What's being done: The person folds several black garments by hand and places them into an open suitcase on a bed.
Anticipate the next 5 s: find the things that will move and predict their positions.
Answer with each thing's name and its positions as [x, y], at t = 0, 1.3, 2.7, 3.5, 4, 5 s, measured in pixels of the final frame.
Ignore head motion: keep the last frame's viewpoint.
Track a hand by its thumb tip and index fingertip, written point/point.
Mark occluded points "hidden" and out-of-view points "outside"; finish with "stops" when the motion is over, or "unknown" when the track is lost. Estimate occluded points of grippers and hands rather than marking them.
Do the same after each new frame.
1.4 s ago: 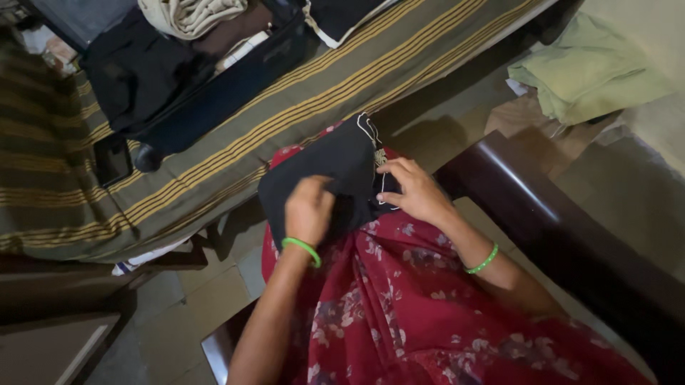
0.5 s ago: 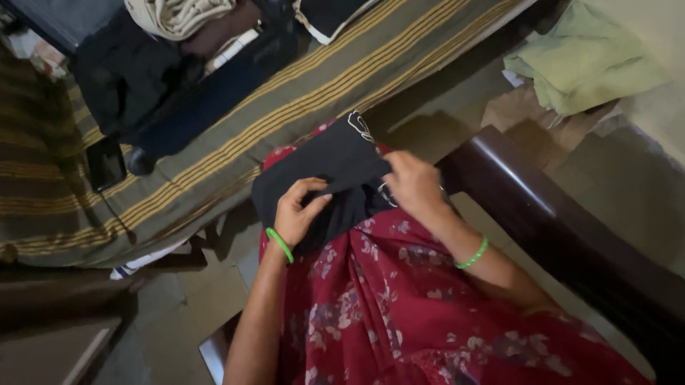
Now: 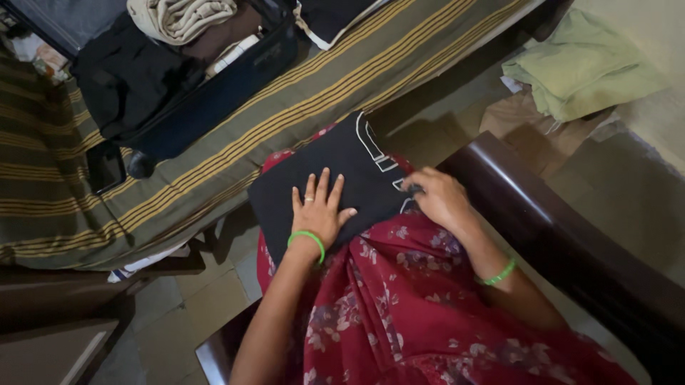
black T-shirt with white eagle logo: [336, 186] [321, 171] [341, 206] [339, 199] [340, 204] [335, 191]
left hand: [354, 209]/[339, 173] [242, 256]/[256, 238] [341, 152]/[339, 150] [330, 143]/[326, 134] [309, 164]/[306, 158] [268, 220]/[265, 223]
right hand: [419, 196]/[405, 185] [416, 146]/[397, 148] [348, 167]/[336, 164] [327, 170]/[319, 168] [316, 200]/[306, 196] [325, 221]/[312, 202]

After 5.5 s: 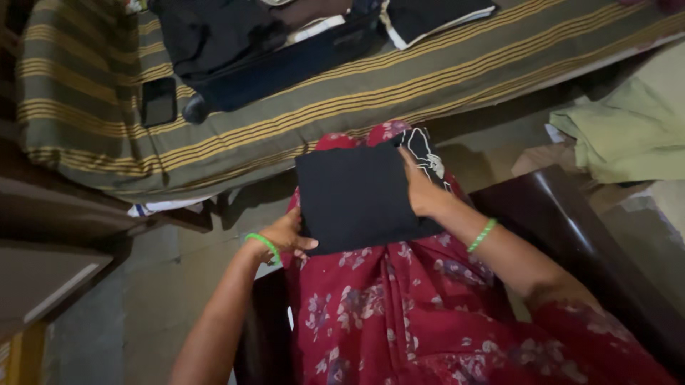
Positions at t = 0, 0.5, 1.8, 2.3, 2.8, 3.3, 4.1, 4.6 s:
black T-shirt with white eagle logo: [369, 194] [377, 196] [378, 196] [381, 193] [381, 195] [385, 205] [379, 207] [377, 204]
left hand: [316, 244]/[312, 208] [426, 236]/[398, 224] [323, 217]/[318, 205] [341, 255]/[328, 213] [327, 253]/[328, 245] [403, 176]/[390, 165] [401, 148]/[400, 140] [314, 144]/[307, 148]
right hand: [380, 191]/[386, 153] [379, 123]/[386, 123] [435, 184]/[437, 166] [423, 242]/[417, 220] [442, 230]/[437, 228] [414, 167]/[410, 161] [372, 178]/[364, 173] [355, 175]/[346, 175]

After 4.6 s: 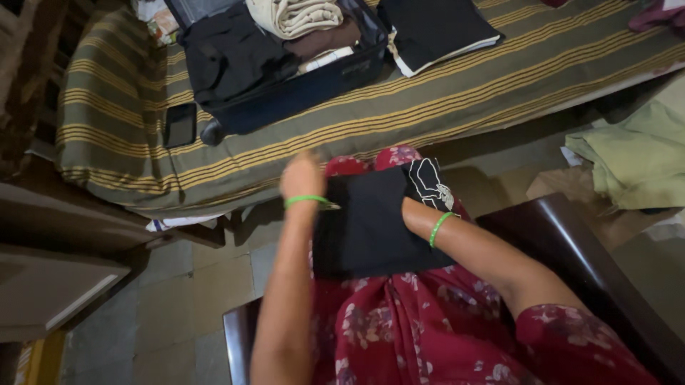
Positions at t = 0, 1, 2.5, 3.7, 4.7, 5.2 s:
left hand: [321, 161]/[314, 165] [308, 177]/[313, 186] [342, 209]/[328, 197] [391, 170]/[387, 165] [345, 162]/[335, 165] [317, 180]/[314, 188]
right hand: [361, 191]/[353, 191] [369, 236]/[360, 234] [443, 197]/[438, 187] [411, 177]/[418, 171] [390, 197]/[391, 193] [386, 205]/[383, 197]

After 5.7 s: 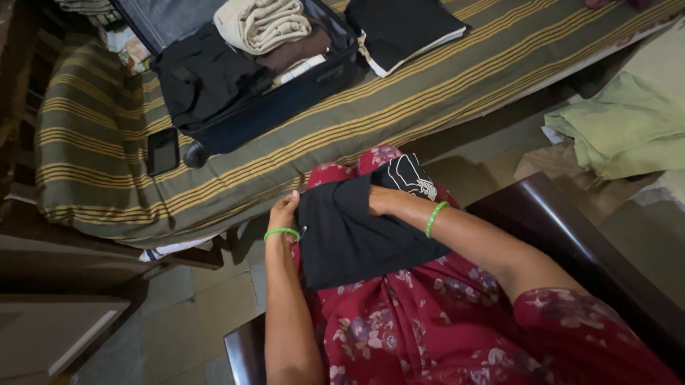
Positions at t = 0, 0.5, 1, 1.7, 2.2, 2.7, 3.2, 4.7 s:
black T-shirt with white eagle logo: [370, 227] [366, 225] [366, 217] [371, 221] [367, 217] [367, 218] [365, 202] [366, 214]
left hand: [295, 194]/[300, 196] [287, 193]/[284, 190] [364, 240]/[351, 205] [358, 225]/[340, 198] [346, 226]/[324, 204] [304, 203]/[306, 206] [286, 243]/[300, 237] [293, 223]/[297, 208]
right hand: [340, 218]/[326, 201] [376, 232]/[363, 192] [399, 228]/[395, 200] [415, 211]/[420, 193] [403, 184]/[413, 179] [403, 177]/[399, 173] [458, 195]/[441, 198] [433, 166]/[419, 171]

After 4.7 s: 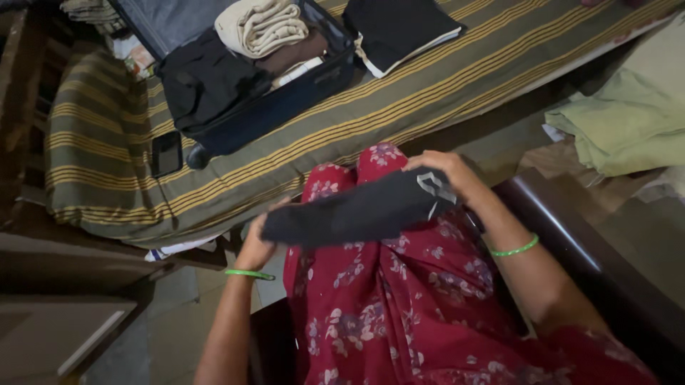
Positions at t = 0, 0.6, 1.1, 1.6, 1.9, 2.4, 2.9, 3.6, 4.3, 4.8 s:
black T-shirt with white eagle logo: [360, 210] [368, 212] [358, 196] [310, 84] [282, 81] [182, 28] [198, 55] [196, 51] [201, 57] [201, 57]
left hand: [287, 220]/[291, 206] [291, 205]/[298, 209] [306, 205]/[302, 187] [263, 157]/[286, 147] [270, 143]/[282, 134] [173, 71]/[162, 59] [189, 104]/[179, 103] [218, 71]/[204, 66] [332, 128]/[324, 116] [312, 136]/[291, 127]
right hand: [425, 161]/[412, 167] [423, 153]/[431, 136] [370, 183]/[360, 182] [337, 95]/[330, 94] [317, 68]/[309, 62] [234, 32]/[224, 17] [241, 63]/[233, 58] [220, 73]/[220, 55] [352, 113]/[348, 93] [380, 72]/[387, 49]

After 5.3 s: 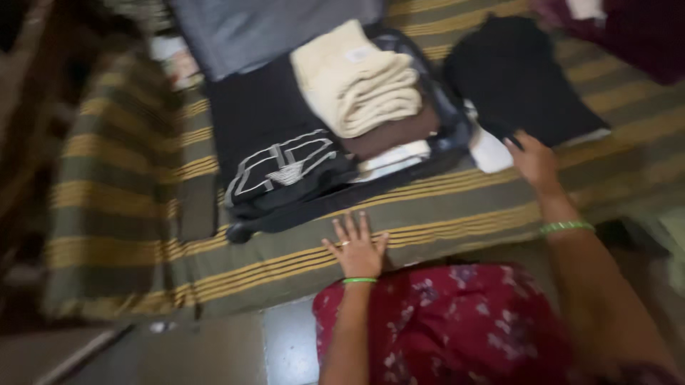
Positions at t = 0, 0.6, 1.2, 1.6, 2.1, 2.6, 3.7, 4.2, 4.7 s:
plain black garment: [518, 86] [528, 100] [466, 351] [463, 334] [464, 331] [461, 326] [471, 328] stops
left hand: [386, 235]/[360, 213] [383, 234]/[356, 213] [425, 276]/[435, 273] [422, 304]/[422, 300] [422, 310]/[421, 307] [424, 308]/[424, 305] [435, 301]/[426, 273] [435, 302]/[423, 275] [433, 308]/[429, 280]
right hand: [507, 141]/[515, 133] [568, 164]/[558, 154] [434, 327]/[425, 318] [427, 290]/[417, 285] [429, 292]/[418, 285] [430, 288]/[416, 279] [410, 287]/[407, 268] [409, 286]/[413, 260] [416, 288]/[419, 261]

